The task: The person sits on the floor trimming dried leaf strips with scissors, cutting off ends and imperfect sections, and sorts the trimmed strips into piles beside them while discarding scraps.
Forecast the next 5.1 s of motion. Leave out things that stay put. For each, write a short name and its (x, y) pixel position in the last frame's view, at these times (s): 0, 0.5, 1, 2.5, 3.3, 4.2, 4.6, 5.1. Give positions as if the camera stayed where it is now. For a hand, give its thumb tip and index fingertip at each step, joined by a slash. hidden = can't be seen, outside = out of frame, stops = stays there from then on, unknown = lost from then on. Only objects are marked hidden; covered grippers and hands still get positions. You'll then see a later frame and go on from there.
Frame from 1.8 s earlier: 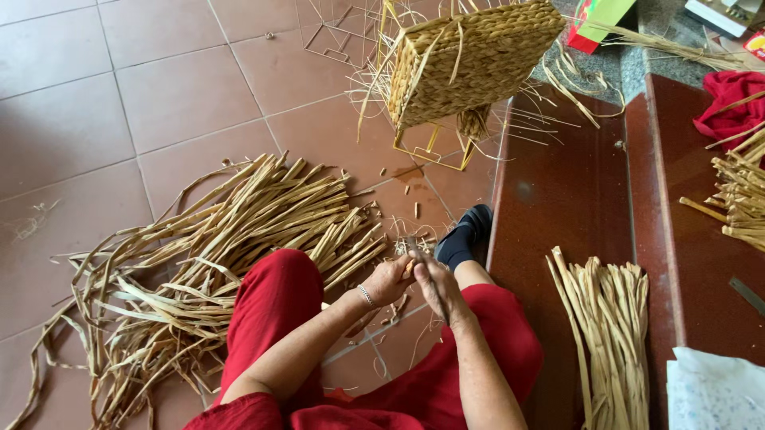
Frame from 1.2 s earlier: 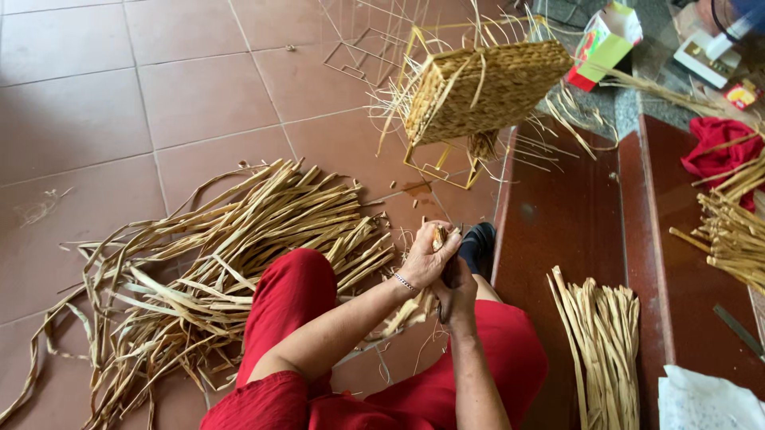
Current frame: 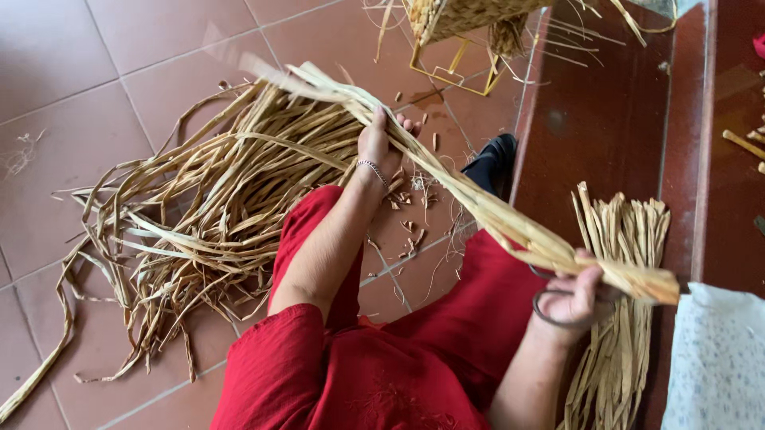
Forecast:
metal scissors: (571, 299) (528, 318) (554, 285) (509, 255) (495, 264) (562, 257) (568, 254) (606, 250)
bunch of long dried leaf strips: (460, 188) (392, 222) (395, 218) (449, 220) (447, 231) (437, 229) (437, 227) (435, 233)
left hand: (381, 103)/(393, 112) (309, 63)/(320, 68) (424, 103)/(423, 116) (486, 204)/(480, 204) (484, 218)/(483, 222) (467, 220)/(461, 230) (465, 224)/(464, 226) (456, 228)/(450, 243)
right hand: (597, 267)/(602, 259) (518, 291)/(519, 279) (539, 277)/(557, 256) (509, 252)/(494, 232) (500, 265)/(479, 248) (583, 260)/(541, 225) (582, 251)/(544, 240) (644, 259)/(587, 219)

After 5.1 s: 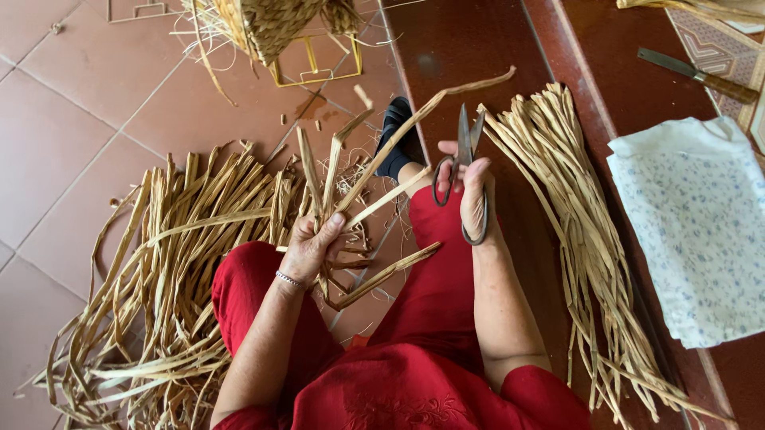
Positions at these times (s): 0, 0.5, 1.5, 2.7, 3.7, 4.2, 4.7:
metal scissors: (465, 167) (467, 174) (433, 205) (524, 184) (427, 208) (457, 184) (405, 246)
bunch of long dried leaf strips: (324, 232) (327, 241) (324, 255) (332, 237) (353, 236) (344, 231) (386, 213)
left hand: (340, 217)/(343, 232) (342, 235)/(349, 235) (328, 261)/(335, 269) (340, 235)/(349, 236) (365, 242)/(369, 234) (355, 236)/(356, 232) (379, 253)/(368, 208)
right hand: (488, 161)/(443, 147) (481, 171)/(447, 161) (438, 198)/(402, 193) (543, 186)/(511, 158) (435, 193)/(417, 218) (455, 178)/(440, 186) (380, 236)/(382, 230)

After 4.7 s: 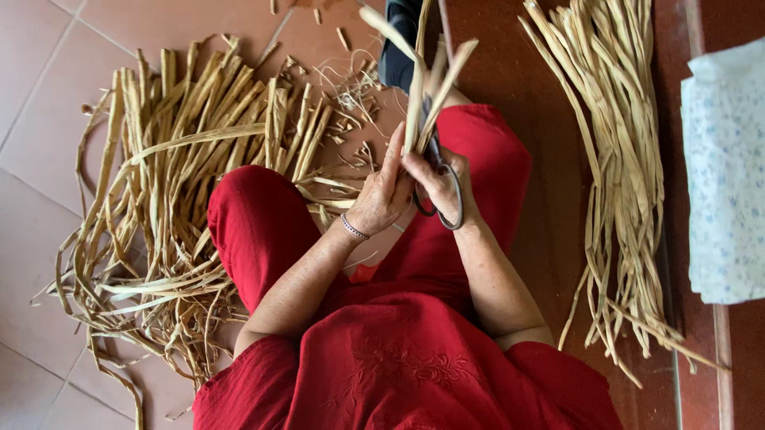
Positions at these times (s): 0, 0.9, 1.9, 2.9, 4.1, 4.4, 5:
metal scissors: (438, 173) (676, 381) (569, 356) (398, 124) (372, 146) (365, 161) (360, 169)
bunch of long dried leaf strips: (416, 131) (581, 191) hidden hidden hidden hidden hidden
small bunch of dried leaf strips: hidden hidden hidden (323, 146) (335, 171) (341, 169) (328, 171)
left hand: (404, 180)/(394, 124) (519, 75)/(530, 69) (298, 106)/(294, 112) (323, 148)/(315, 142) (345, 166)/(341, 163) (349, 167)/(347, 161) (323, 153)/(327, 153)
right hand: (408, 160)/(410, 152) (696, 367)/(681, 354) (602, 319)/(572, 304) (378, 122)/(384, 118) (365, 146)/(359, 137) (353, 156)/(356, 147) (346, 168)/(347, 145)

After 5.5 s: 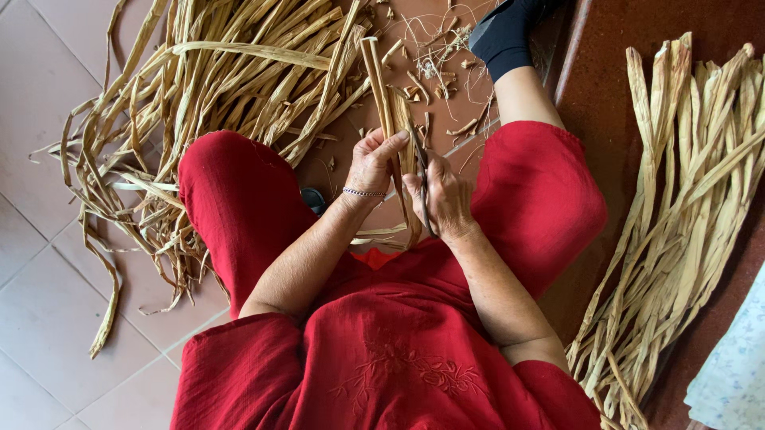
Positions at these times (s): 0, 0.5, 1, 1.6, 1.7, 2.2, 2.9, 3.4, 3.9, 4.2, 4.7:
metal scissors: (422, 177) (422, 175) (423, 173) (434, 162) (437, 155) (441, 172) (478, 151) (491, 155) (496, 141) (486, 144) (446, 162)
small bunch of dried leaf strips: (399, 149) (401, 150) (399, 147) (404, 158) (401, 158) (386, 159) (414, 175) (407, 172) (421, 175) (411, 178) (391, 164)
left hand: (402, 135)/(406, 135) (405, 137)/(407, 134) (405, 136)/(407, 133) (411, 147)/(415, 144) (410, 149)/(413, 147) (402, 156)/(405, 151) (412, 142)/(418, 130) (426, 171)/(433, 166) (438, 185)/(435, 177) (428, 161)/(437, 156) (408, 139)/(409, 135)
right hand: (407, 171)/(425, 154) (408, 172)/(426, 142) (413, 169)/(426, 141) (428, 160)/(427, 154) (432, 162)/(427, 142) (435, 170)/(428, 157) (453, 146)/(452, 152) (464, 140)/(469, 139) (457, 143)/(472, 134) (449, 154)/(460, 140) (441, 159)/(425, 140)

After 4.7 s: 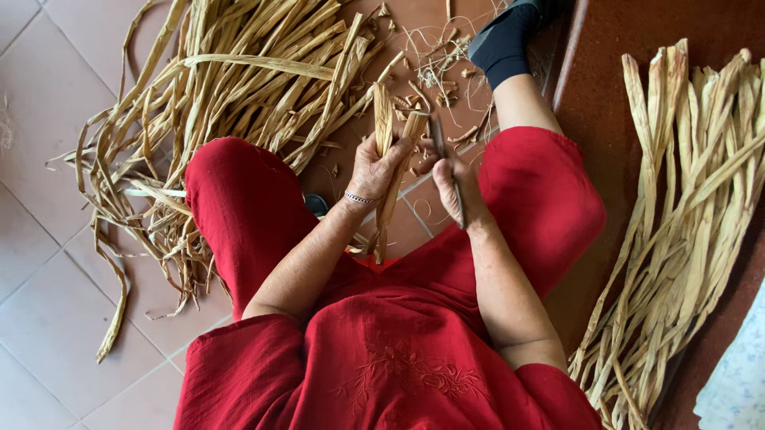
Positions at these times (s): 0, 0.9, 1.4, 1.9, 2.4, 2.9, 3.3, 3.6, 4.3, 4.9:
metal scissors: (446, 165) (435, 174) (449, 156) (459, 150) (446, 146) (491, 131) (506, 132) (459, 141) (438, 159) (436, 167)
small bunch of dried leaf strips: (391, 167) (396, 172) (403, 176) (333, 127) (339, 127) (385, 174) (408, 194) (399, 163) stops
left hand: (407, 142)/(409, 139) (415, 148)/(418, 149) (415, 153)/(422, 167) (340, 92)/(343, 98) (346, 115)/(335, 113) (403, 169)/(409, 161) (415, 192)/(424, 186) (419, 151)/(418, 140) (413, 133)/(413, 132) (415, 137)/(420, 139)
right hand: (439, 161)/(425, 144) (427, 161)/(424, 161) (447, 151)/(433, 158) (457, 139)/(440, 149) (440, 137)/(429, 146) (464, 120)/(476, 111) (473, 121)/(483, 114) (436, 143)/(435, 130) (430, 152)/(424, 137) (428, 159)/(425, 155)

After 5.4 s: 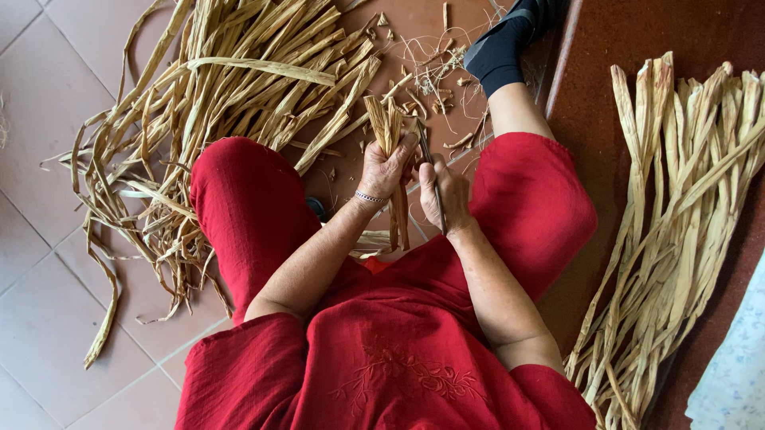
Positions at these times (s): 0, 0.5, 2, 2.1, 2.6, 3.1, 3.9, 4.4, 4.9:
metal scissors: (432, 172) (439, 162) (451, 149) (444, 156) (439, 160) (435, 161) (433, 161) (473, 150) (488, 152)
small bunch of dried leaf strips: (393, 165) (401, 175) (385, 164) (388, 161) (387, 164) (387, 163) (383, 162) (371, 142) hidden
single pale dried leaf strip: hidden hidden (421, 84) (424, 81) (424, 83) (425, 82) (426, 83) (425, 113) (427, 115)
left hand: (412, 141)/(416, 145) (416, 153)/(422, 153) (411, 134)/(413, 138) (412, 137)/(415, 142) (413, 145)/(415, 146) (413, 147)/(412, 149) (410, 144)/(409, 139) (398, 130)/(390, 124) (437, 146)/(435, 124)
right hand: (424, 163)/(422, 164) (434, 157)/(429, 158) (447, 136)/(432, 141) (438, 139)/(426, 141) (430, 150)/(428, 143) (430, 151)/(426, 157) (430, 147)/(422, 159) (496, 130)/(459, 140) (516, 132)/(474, 136)

